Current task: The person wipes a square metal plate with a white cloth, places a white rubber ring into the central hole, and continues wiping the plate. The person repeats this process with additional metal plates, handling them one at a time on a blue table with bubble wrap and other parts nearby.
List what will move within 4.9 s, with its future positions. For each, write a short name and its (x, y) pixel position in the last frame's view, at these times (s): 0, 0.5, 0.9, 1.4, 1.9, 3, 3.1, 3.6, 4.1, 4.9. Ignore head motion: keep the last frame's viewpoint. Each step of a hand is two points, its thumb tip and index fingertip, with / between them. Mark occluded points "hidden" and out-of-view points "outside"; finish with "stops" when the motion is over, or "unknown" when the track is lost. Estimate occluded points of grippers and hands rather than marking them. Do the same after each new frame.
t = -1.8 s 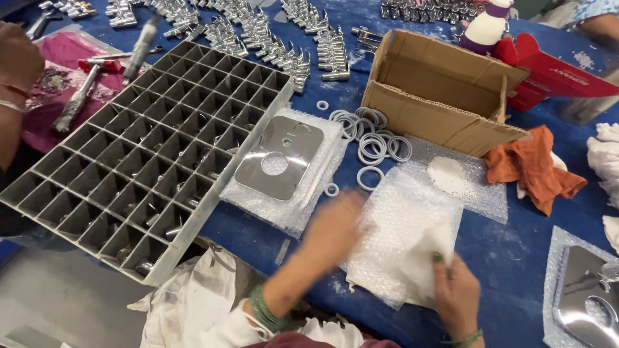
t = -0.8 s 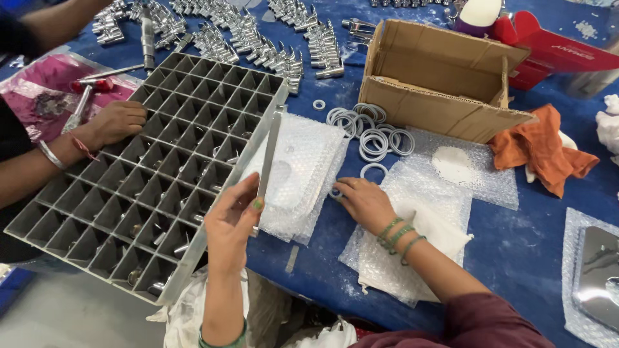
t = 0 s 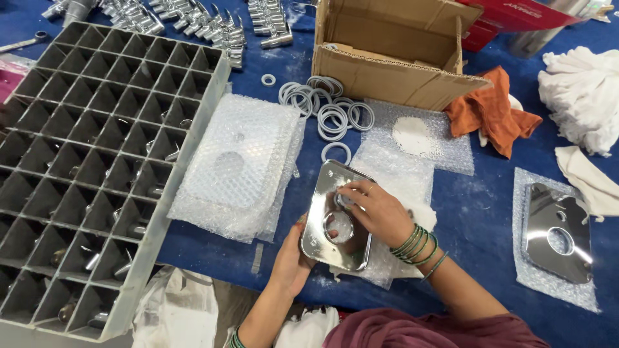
square chrome plate with two holes: (339, 217) (338, 220) (343, 218) (340, 220) (353, 211) (349, 225) (353, 224) (348, 223) (350, 222) (346, 216)
small white rubber ring: (342, 199) (342, 201) (343, 198) (341, 199) (358, 189) (363, 207) (365, 206) (353, 209) hidden hidden
large white rubber ring: hidden hidden hidden hidden (366, 106) (441, 223) (427, 224) (343, 236) (337, 237) hidden
left hand: (296, 222)/(315, 213) (295, 224)/(316, 222) (304, 227)/(318, 215) (303, 228)/(318, 217) (308, 214)/(327, 207) (319, 220)/(340, 220) (312, 221)/(334, 220) (303, 226)/(323, 218) (302, 225)/(323, 217) (289, 217)/(325, 210)
right hand: (349, 208)/(339, 191) (349, 212)/(335, 199) (345, 208)/(339, 191) (351, 206)/(342, 190) (367, 121)/(362, 111) (431, 222)/(430, 211) (416, 222)/(418, 211) (346, 259)/(347, 248) (326, 258)/(314, 213) (322, 225)/(323, 187)

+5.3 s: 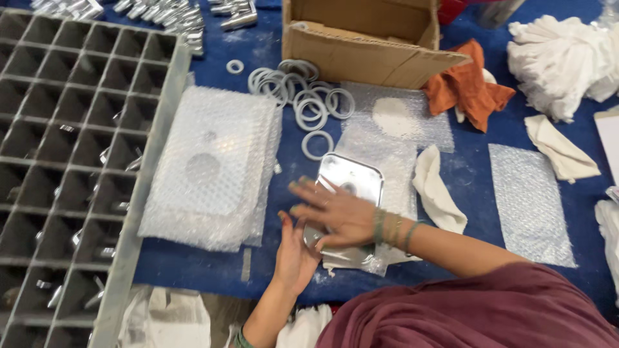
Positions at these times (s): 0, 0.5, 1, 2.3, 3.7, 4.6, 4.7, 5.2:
square chrome plate with two holes: (343, 206) (333, 208) (411, 190) (363, 219) (357, 198) (352, 204) (355, 207) (357, 216)
white wiping cloth: (437, 191) (437, 191) (437, 191) (466, 184) (371, 243) (361, 246) (377, 253) (425, 202)
left hand: (278, 214)/(317, 205) (263, 212)/(299, 208) (329, 213)/(347, 197) (322, 203)/(337, 196) (293, 201)/(343, 195) (283, 201)/(340, 191) (285, 201)/(343, 190) (292, 200)/(348, 190)
right hand: (318, 245)/(299, 204) (302, 218)/(311, 173) (413, 234)/(415, 204) (520, 171)/(510, 164) (353, 268)/(337, 237) (353, 274)/(336, 244) (378, 284)/(356, 259) (460, 202)/(436, 185)

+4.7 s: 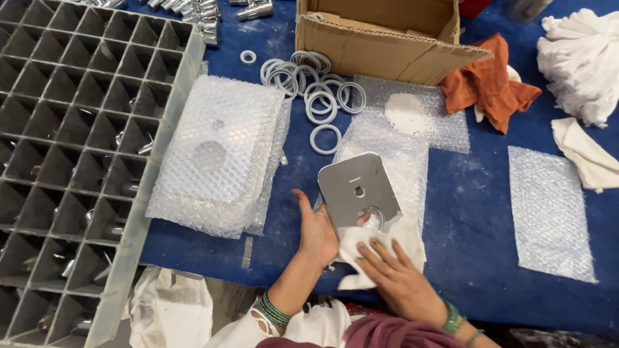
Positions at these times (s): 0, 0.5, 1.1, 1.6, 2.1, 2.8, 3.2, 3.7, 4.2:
white wiping cloth: (381, 251) (436, 205) (378, 231) (369, 246) (376, 253) (393, 200) (404, 226) (390, 236) (388, 240)
left hand: (291, 192)/(351, 185) (298, 191)/(355, 186) (297, 193)/(348, 188) (293, 196)/(339, 196) (299, 197)/(350, 193) (299, 194)/(349, 184) (307, 190)/(356, 185) (315, 190)/(355, 184) (315, 190)/(355, 184)
right hand: (378, 282)/(358, 255) (471, 206)/(448, 188) (345, 239)/(347, 197) (344, 263)/(331, 226) (352, 264)/(334, 233) (369, 206)/(369, 173) (370, 233)/(375, 197) (368, 244)/(373, 207) (370, 244)/(378, 207)

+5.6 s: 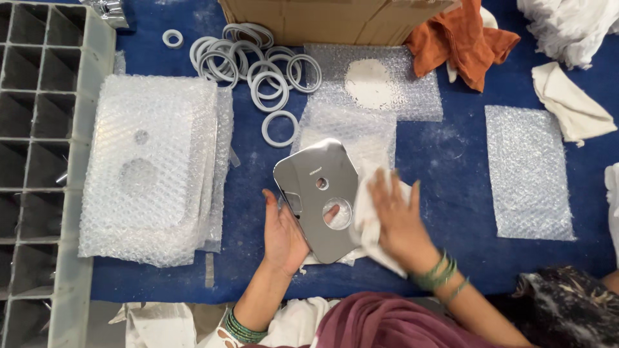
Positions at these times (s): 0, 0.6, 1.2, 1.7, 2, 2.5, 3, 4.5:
square chrome plate with two holes: (322, 200) (319, 200) (322, 208) (365, 217) (366, 212) (367, 205) (334, 195) (309, 194)
white wiping cloth: (382, 215) (375, 217) (373, 202) (481, 172) (380, 239) (388, 186) (425, 197) (338, 207)
left hand: (264, 191)/(309, 175) (264, 190)/(311, 174) (277, 195)/(306, 180) (353, 269)/(357, 211) (351, 255)/(357, 235) (341, 259)/(342, 223) (315, 242)/(307, 245) (297, 236)/(296, 239)
right hand: (378, 226)/(371, 182) (356, 208)/(362, 168) (363, 179)/(373, 150) (561, 170)/(529, 133) (357, 288)/(336, 256) (417, 147)/(389, 146) (479, 181)/(447, 173) (353, 192)/(341, 159)

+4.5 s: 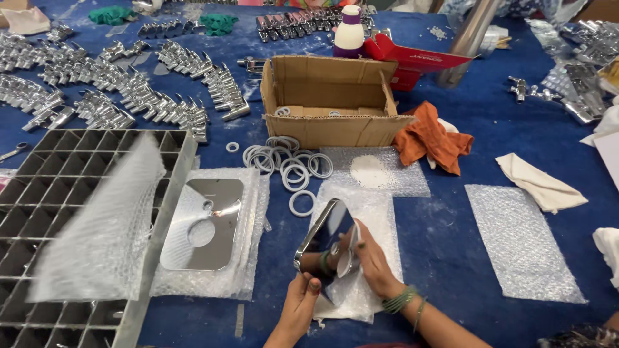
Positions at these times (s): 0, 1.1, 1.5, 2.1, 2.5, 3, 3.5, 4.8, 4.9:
square chrome plate with two holes: (327, 246) (352, 249) (363, 245) (355, 250) (343, 258) (333, 263) (352, 247) (360, 259) (361, 250)
white wiping cloth: (350, 249) (414, 204) (392, 232) (406, 211) (395, 215) (393, 230) (397, 203) (405, 217) (388, 244)
left hand: (318, 281)/(316, 290) (328, 277)/(335, 261) (331, 273)/(334, 258) (335, 272)/(339, 255) (336, 269)/(337, 253) (333, 269)/(336, 254) (332, 271)/(335, 256) (340, 284)/(342, 270) (336, 282)/(338, 272)
right hand: (360, 234)/(350, 213) (373, 230)/(367, 209) (418, 211)/(396, 200) (378, 237)/(372, 219) (372, 243)/(366, 223) (365, 249)/(355, 234) (386, 228)/(381, 209) (398, 240)/(394, 215) (400, 244)/(397, 216)

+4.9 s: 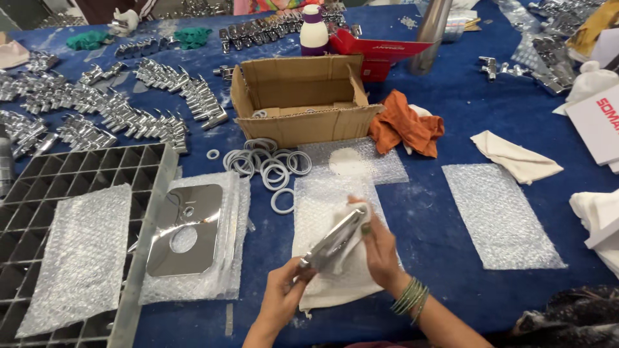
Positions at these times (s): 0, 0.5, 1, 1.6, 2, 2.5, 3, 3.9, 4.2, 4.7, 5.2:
square chrome plate with two holes: (334, 240) (294, 254) (308, 255) (324, 250) (319, 251) (309, 234) (321, 216) (319, 239) (315, 252) (322, 231) (323, 228)
white wiping cloth: (352, 230) (380, 237) (408, 231) (415, 218) (336, 258) (333, 242) (345, 232) (340, 260) (342, 277) (340, 240) (331, 266)
bubble wrap sheet: (80, 256) (80, 256) (80, 256) (80, 256) (80, 256) (80, 256) (215, 231) (296, 149) (317, 181) (341, 197) (341, 197)
left hand: (311, 273)/(314, 264) (250, 273)/(255, 264) (263, 269)/(267, 259) (287, 248)/(294, 235) (281, 242)/(293, 231) (293, 236)/(300, 226) (293, 234)/(297, 223) (306, 248)/(300, 229) (294, 266)/(285, 240) (306, 230)/(301, 217) (253, 237)/(293, 214)
right hand: (364, 229)/(358, 202) (405, 230)/(391, 217) (439, 226)/(425, 208) (437, 217)/(430, 199) (333, 277)/(317, 259) (265, 289)/(230, 280) (246, 269)/(233, 235) (353, 147)/(349, 135) (369, 176)/(361, 165) (354, 234)/(343, 207) (323, 260)/(307, 233)

